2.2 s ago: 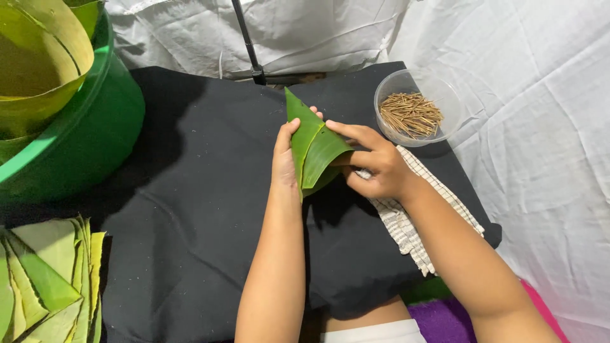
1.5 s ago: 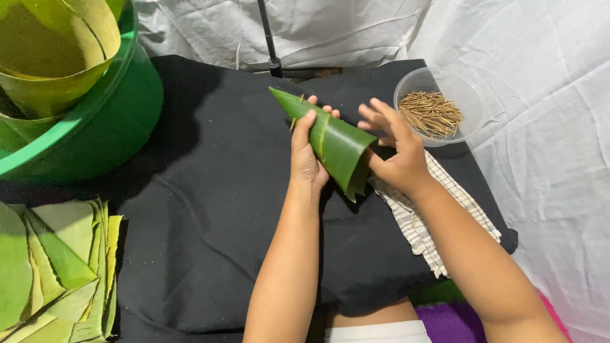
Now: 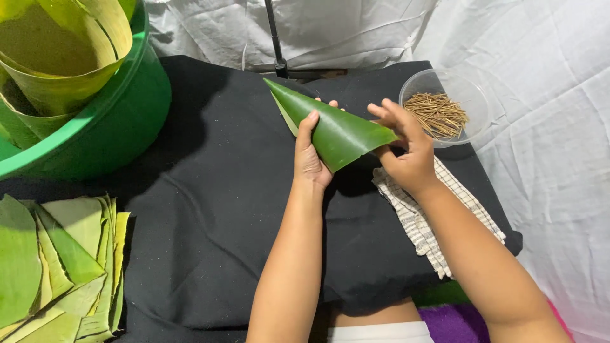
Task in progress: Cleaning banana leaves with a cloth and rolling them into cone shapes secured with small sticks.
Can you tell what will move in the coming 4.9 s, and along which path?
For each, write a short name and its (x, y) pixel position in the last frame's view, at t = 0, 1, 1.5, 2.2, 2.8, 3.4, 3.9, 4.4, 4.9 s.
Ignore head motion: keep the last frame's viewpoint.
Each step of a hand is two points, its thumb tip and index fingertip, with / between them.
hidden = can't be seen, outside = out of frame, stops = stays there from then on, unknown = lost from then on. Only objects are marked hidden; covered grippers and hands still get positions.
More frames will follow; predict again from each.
pinned dark green banana leaf cone: (335, 131) (346, 139) (343, 142) (349, 139) (351, 136) (76, 0) (22, 48) stops
bunch of flat banana leaf pieces: (24, 259) (24, 259) (24, 259) (24, 259) (24, 259) (24, 259) (24, 259) (24, 259) (57, 162)
left hand: (316, 113)/(317, 100) (329, 115)/(334, 100) (322, 114)/(336, 111) (310, 116)/(333, 117) (375, 132)/(315, 108) outside (14, 74)/(62, 63) (77, 300)/(34, 251) outside
right hand: (376, 138)/(385, 101) (371, 136)/(377, 104) (375, 137)/(371, 112) (378, 138)/(378, 129) (397, 125)/(385, 97) outside/(198, 2) (205, 19)/(189, 38) (137, 232)/(126, 209) (112, 221)/(109, 203)

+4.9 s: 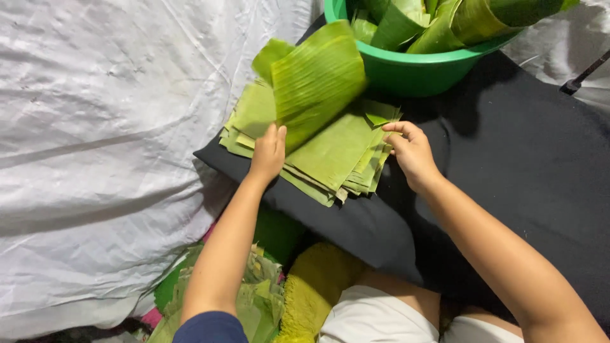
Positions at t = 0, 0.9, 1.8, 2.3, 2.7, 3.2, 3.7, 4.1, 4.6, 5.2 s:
light green banana leaf sheet: (367, 152) (380, 141) (443, 186) (539, 237) (525, 231) (535, 232) (520, 227) (544, 232) (555, 198) (525, 223)
white checked cloth: outside outside outside outside outside (510, 216) (609, 252) (520, 248) outside outside
bunch of flat banana leaf pieces: (315, 84) (299, 129) (274, 117) stops
left hand: (281, 126)/(284, 137) (365, 189)/(362, 141) (385, 209)/(397, 203) (489, 228)/(485, 217) (475, 211)/(469, 175) (453, 213)/(458, 194) (478, 208)/(482, 197) (468, 213)/(483, 186) (490, 185)/(497, 174) (461, 224)/(469, 228)
right hand: (385, 138)/(384, 126) (388, 130)/(379, 140) (473, 205)/(480, 191) outside outside (470, 211)/(486, 177) (597, 240)/outside (470, 240)/(490, 207) outside outside

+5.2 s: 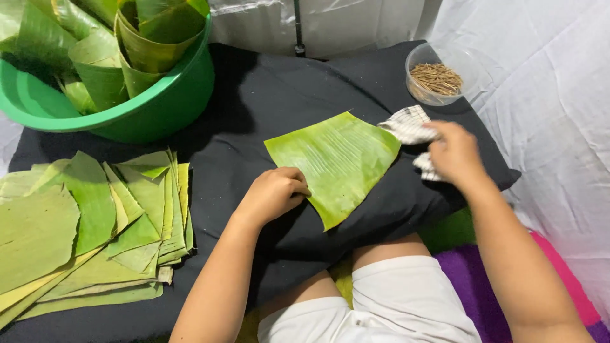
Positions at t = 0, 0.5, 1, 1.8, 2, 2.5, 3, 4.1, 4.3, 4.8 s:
light green banana leaf sheet: (335, 164) (339, 154) (341, 159) (319, 137) (318, 162) (328, 192) (327, 179) (331, 162) (327, 158) (318, 139)
white checked cloth: (419, 138) (295, 161) (319, 168) (449, 105) (419, 142) (413, 156) stops
left hand: (297, 197)/(305, 195) (292, 201)/(296, 199) (298, 202)/(304, 199) (271, 156)/(270, 147) (267, 148)/(266, 141) (285, 169)/(301, 156) (277, 180)/(279, 159) (304, 186)/(302, 165) (284, 177)/(293, 162) (293, 165)/(294, 166)
right hand: (437, 146)/(425, 126) (296, 181)/(294, 167) (319, 171)/(315, 155) (458, 109)/(455, 88) (423, 136)/(420, 121) (343, 108)/(324, 159) (345, 163)/(348, 152) (336, 143)/(337, 139) (348, 142)/(351, 140) (345, 166)/(347, 165)

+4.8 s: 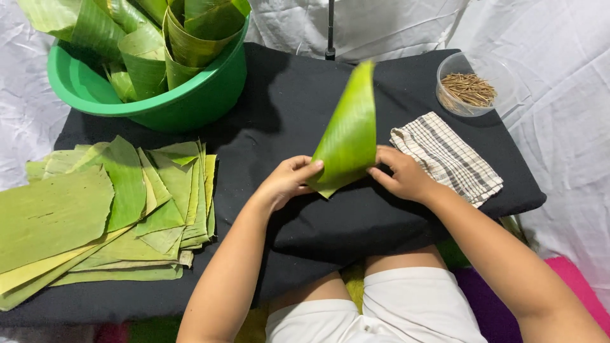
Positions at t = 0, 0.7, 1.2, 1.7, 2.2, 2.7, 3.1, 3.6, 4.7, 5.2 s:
light green banana leaf sheet: (348, 141) (340, 141) (358, 149) (361, 169) (363, 179) (368, 169) (372, 171) (370, 156) (381, 147) (360, 149)
left hand: (322, 164)/(321, 165) (307, 173)/(307, 143) (309, 169)/(301, 151) (328, 174)/(320, 130) (323, 195)/(327, 172) (321, 197)/(329, 181) (347, 219)/(336, 221) (340, 174)/(354, 187) (348, 194)/(341, 166) (348, 191)/(335, 150)
right hand: (372, 169)/(374, 169) (358, 166)/(355, 156) (357, 155)/(364, 152) (368, 183)/(375, 186) (383, 200)/(376, 195) (381, 172)/(372, 189) (359, 201)/(369, 192) (372, 182)/(366, 162) (402, 125)/(392, 129) (359, 181)/(358, 160)

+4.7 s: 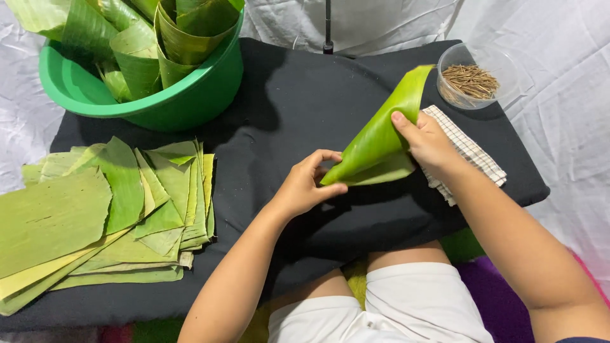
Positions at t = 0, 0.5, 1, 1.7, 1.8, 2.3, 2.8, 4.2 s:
light green banana leaf sheet: (379, 141) (358, 144) (350, 145) (346, 147) (349, 150) (357, 134) (345, 179) (355, 160)
left hand: (346, 190)/(339, 161) (346, 188)/(332, 145) (343, 176)/(335, 154) (310, 162)/(317, 150) (318, 165)/(322, 154) (258, 152)/(332, 154) (312, 179)/(336, 143) (337, 199)/(344, 154)
right hand: (400, 117)/(390, 122) (357, 177)/(356, 155) (350, 163)/(350, 149) (433, 83)/(412, 85) (426, 85)/(400, 101) (329, 176)/(311, 162) (350, 140)/(343, 159) (361, 176)/(356, 169)

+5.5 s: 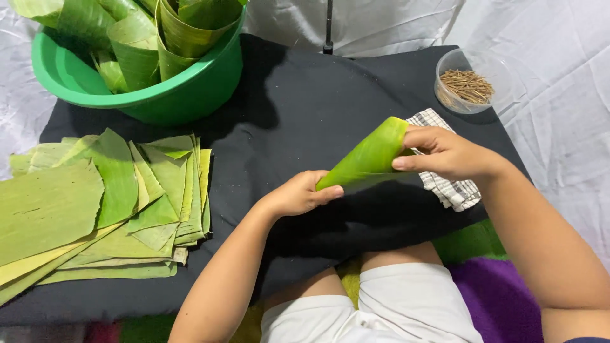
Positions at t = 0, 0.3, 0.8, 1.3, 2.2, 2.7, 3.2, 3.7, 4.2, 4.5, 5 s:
light green banana leaf sheet: (370, 157) (375, 156) (370, 158) (366, 157) (368, 152) (343, 146) (339, 154) (341, 153) (344, 150) (349, 148) (364, 169)
left hand: (340, 190)/(331, 196) (342, 171)/(333, 196) (331, 164)/(346, 196) (328, 161)/(345, 192) (329, 164)/(326, 152) (307, 155)/(311, 135) (301, 163)/(297, 137) (312, 153)/(304, 145) (316, 160)/(308, 148) (312, 160)/(309, 154) (306, 164)/(304, 159)
right hand: (402, 163)/(391, 163) (397, 147)/(387, 150) (400, 150)/(388, 152) (398, 146)/(397, 154) (408, 110)/(394, 103) (345, 223)/(339, 179) (358, 169)/(357, 154) (383, 189)/(351, 162) (360, 165)/(354, 160) (363, 160)/(357, 143) (376, 155)/(367, 151)

